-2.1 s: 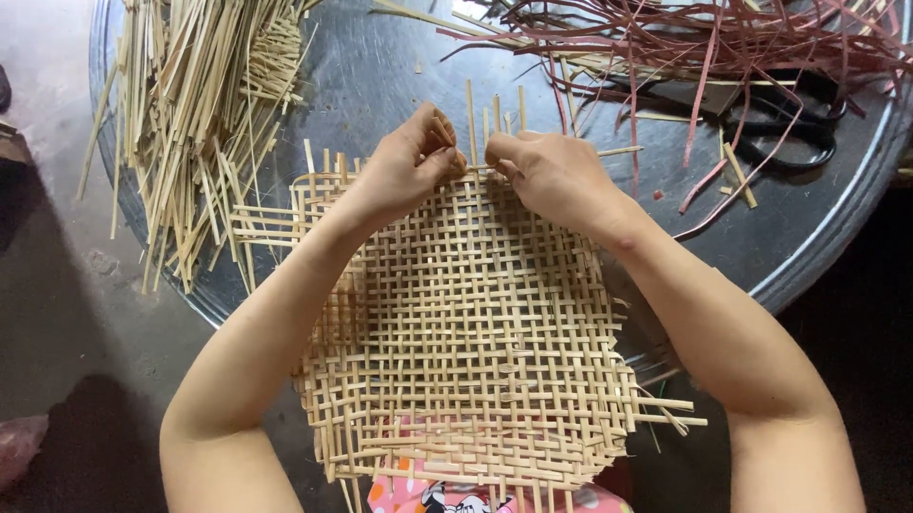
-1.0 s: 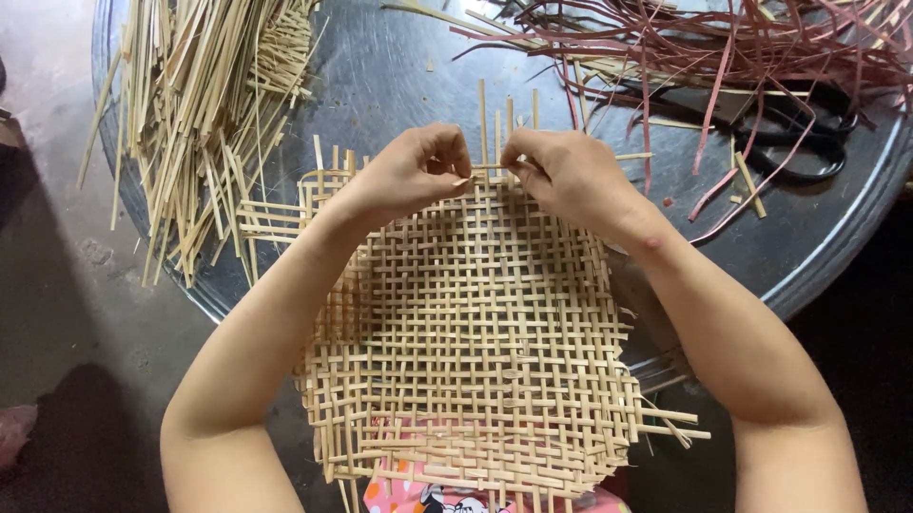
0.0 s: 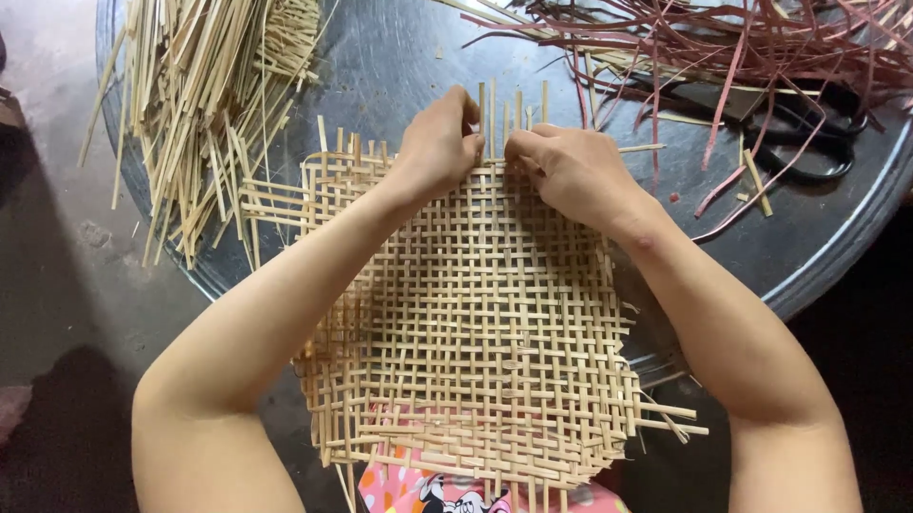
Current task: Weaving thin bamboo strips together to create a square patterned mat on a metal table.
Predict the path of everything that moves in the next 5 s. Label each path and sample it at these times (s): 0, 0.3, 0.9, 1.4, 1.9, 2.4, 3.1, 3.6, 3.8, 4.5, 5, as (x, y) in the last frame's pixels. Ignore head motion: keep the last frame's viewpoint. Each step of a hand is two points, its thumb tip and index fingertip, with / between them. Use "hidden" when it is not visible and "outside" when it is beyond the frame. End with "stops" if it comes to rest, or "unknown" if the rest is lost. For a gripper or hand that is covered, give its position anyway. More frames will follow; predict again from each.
woven bamboo mat: (465, 319) (467, 320) (472, 316) (475, 321) (485, 325) (484, 321) (493, 322) (484, 324) (480, 323) (470, 326) (477, 327)
long thin bamboo strip: (568, 154) (572, 152) (576, 152) (575, 120) (572, 126) (566, 120) (563, 111) (567, 83) (555, 108) (554, 151) (576, 163)
left hand: (477, 139)/(474, 128) (487, 139)/(480, 150) (492, 151)/(501, 145) (503, 155)/(503, 151) (500, 159)/(502, 157) (491, 157)/(506, 155) (498, 157)/(500, 156) (499, 150)/(497, 154) (499, 149)/(498, 155) (496, 163)/(501, 165) (498, 176)/(503, 157)
right hand: (529, 161)/(517, 163) (538, 158)/(520, 156) (565, 147)/(536, 143) (590, 86)/(673, 5) (526, 120)/(508, 103) (527, 103)/(513, 89) (536, 91)/(518, 78) (543, 122)/(542, 127) (541, 138)/(548, 126) (580, 107)/(588, 95) (546, 149)/(536, 159)

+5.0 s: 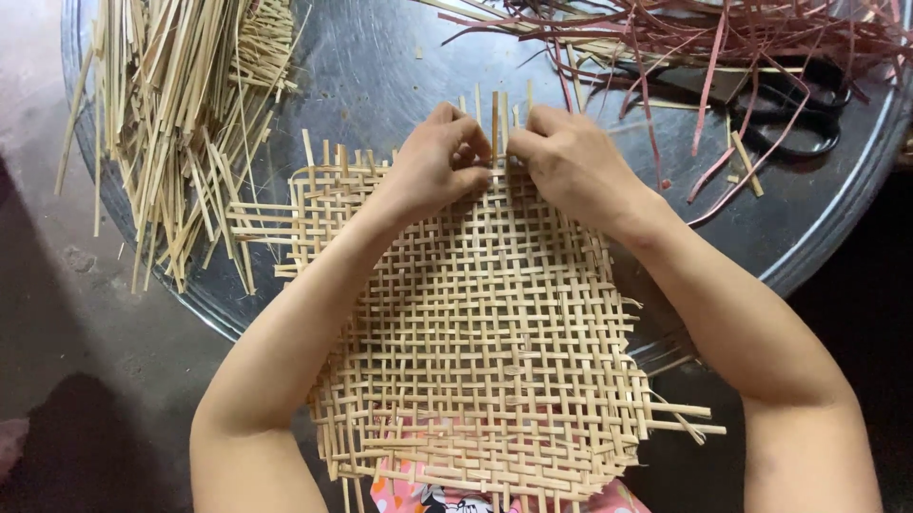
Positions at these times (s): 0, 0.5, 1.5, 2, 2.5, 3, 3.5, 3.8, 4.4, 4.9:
long thin bamboo strip: (559, 157) (566, 155) (575, 158) (573, 153) (569, 156) (550, 160) (576, 152) (584, 157) (583, 163) (582, 164)
bent red strip: hidden hidden hidden hidden hidden (545, 136) (566, 100) (591, 94) (650, 37) (639, 71)
left hand: (482, 175)/(486, 156) (490, 185)/(484, 169) (495, 182)/(491, 149) (485, 183)/(489, 149) (480, 181)/(483, 163) (505, 153)/(512, 158) (519, 160)/(515, 158) (516, 161)/(517, 155) (511, 163)/(513, 161) (505, 164)/(516, 157)
right hand: (529, 145)/(520, 156) (527, 172)/(518, 167) (524, 175)/(516, 162) (530, 174)/(516, 159) (525, 171)/(516, 158) (570, 168)/(561, 158) (596, 105)/(583, 102) (657, 48)/(633, 40) (648, 61)/(653, 34) (531, 100)/(534, 68)

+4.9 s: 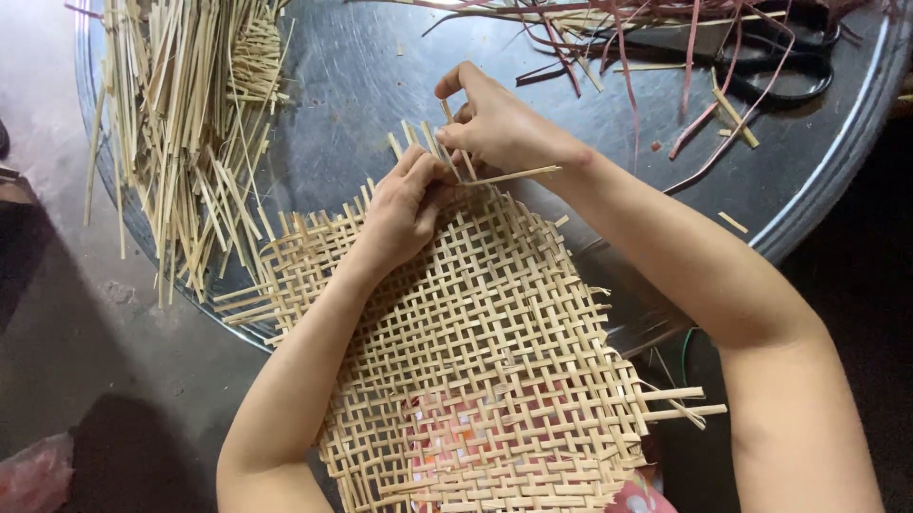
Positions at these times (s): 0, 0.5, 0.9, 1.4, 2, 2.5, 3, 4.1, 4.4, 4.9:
long thin bamboo strip: (511, 175) (504, 172) (505, 172) (497, 150) (468, 170) (510, 166) (513, 172) stops
left hand: (440, 196)/(445, 187) (440, 191)/(444, 187) (444, 192)/(448, 186) (444, 188)/(443, 188) (452, 189)/(451, 188) (473, 215)/(451, 189) (472, 214)/(449, 190) (475, 209)/(444, 195) (478, 207)/(443, 198) (467, 237)/(444, 194)
right hand: (440, 133)/(438, 104) (429, 138)/(434, 134) (438, 131)/(440, 137) (457, 140)/(461, 139) (445, 159)/(451, 164) (490, 179)/(481, 181) (483, 179)/(480, 188) (488, 177)/(473, 192) (495, 177)/(477, 189) (481, 180)/(471, 187)

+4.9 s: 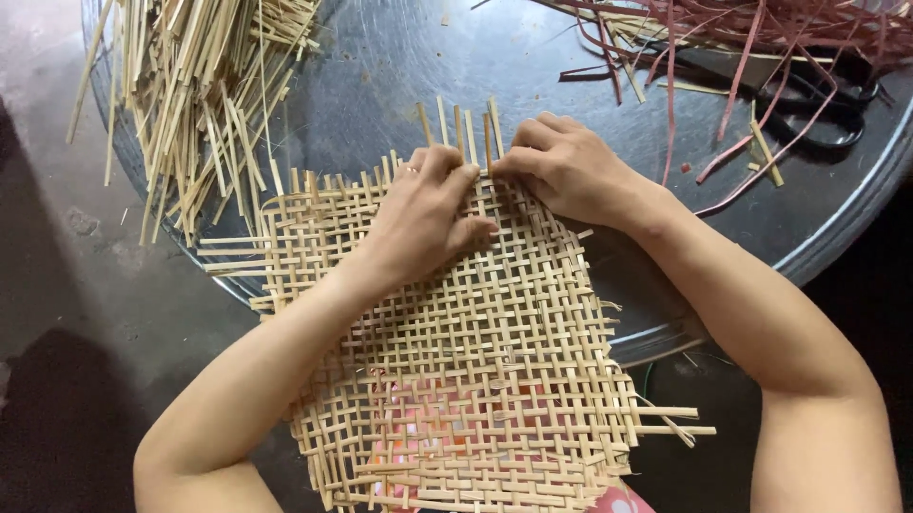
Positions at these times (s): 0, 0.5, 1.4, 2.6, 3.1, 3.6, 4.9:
woven bamboo mat: (449, 342) (446, 342) (445, 343) (455, 336) (455, 310) (436, 295) (443, 272)
long thin bamboo strip: (545, 165) (547, 166) (530, 167) (548, 149) (550, 145) (532, 152) (543, 158)
left hand: (493, 223)/(476, 175) (498, 217)/(475, 173) (497, 212)/(478, 179) (454, 164)/(481, 162) (456, 165)/(478, 150) (402, 147)/(393, 126) (450, 169)/(443, 177)
right hand: (516, 167)/(506, 173) (522, 164)/(507, 178) (551, 166)/(546, 162) (528, 193)/(516, 179) (536, 194)/(513, 175) (531, 190)/(518, 172) (509, 161)/(498, 174)

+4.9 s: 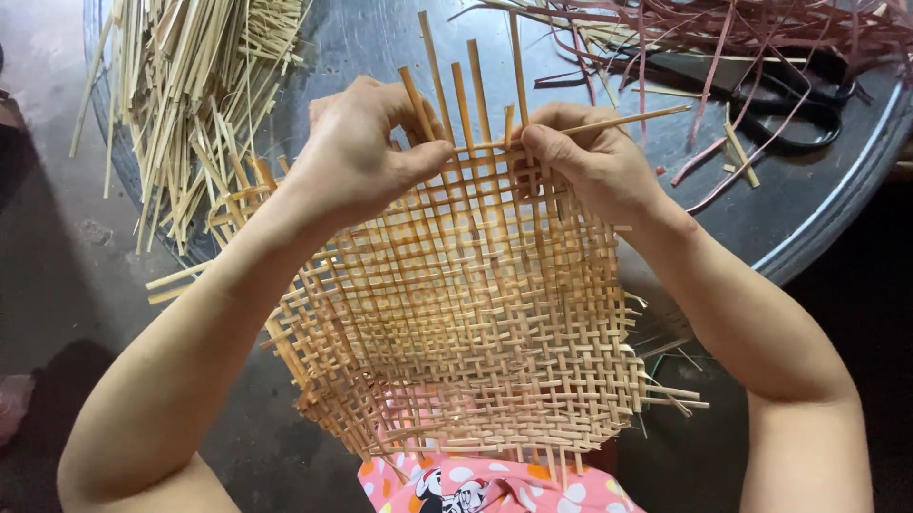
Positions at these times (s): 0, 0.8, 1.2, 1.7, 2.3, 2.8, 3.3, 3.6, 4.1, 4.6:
woven bamboo mat: (456, 302) (455, 305) (454, 297) (455, 297) (457, 300) (457, 310) (461, 322) (459, 330) (457, 341) (457, 341)
long thin bamboo strip: (578, 130) (579, 136) (584, 132) (591, 133) (584, 135) (567, 139) (569, 141) (572, 144) (560, 147) (549, 110)
left hand: (445, 148)/(436, 160) (450, 156)/(447, 161) (431, 111)/(432, 126) (437, 99)/(425, 99) (459, 113)/(439, 113) (321, 177)/(319, 129) (392, 351)/(386, 297) (422, 277)/(427, 230) (281, 289)/(295, 255) (417, 358)/(415, 277)
right hand: (530, 134)/(510, 144) (522, 135)/(514, 148) (529, 133)/(525, 139) (528, 136)/(523, 139) (528, 133)/(513, 139) (533, 141)/(514, 141) (533, 139)/(497, 154) (549, 152)/(504, 157) (676, 126)/(621, 138) (665, 26)/(647, 68)

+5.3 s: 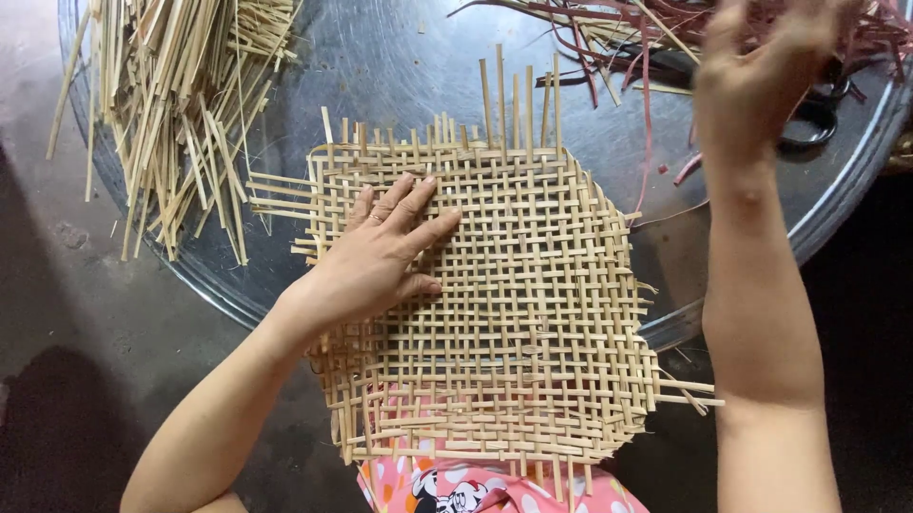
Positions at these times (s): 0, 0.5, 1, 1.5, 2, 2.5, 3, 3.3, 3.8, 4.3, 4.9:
left hand: (443, 284)/(462, 210) (395, 299)/(402, 237) (262, 227)/(265, 216) (282, 192)/(298, 188) (268, 197)/(296, 191) (326, 263)/(322, 215) (316, 335)/(314, 306) (313, 329)/(315, 326) (309, 328)/(308, 325) (299, 343)/(309, 328) (286, 334)/(294, 330)
right hand: outside (503, 185)/(483, 147) (502, 184)/(482, 144) (500, 186)/(480, 146) (505, 183)/(480, 146) (505, 181)/(484, 141) stops

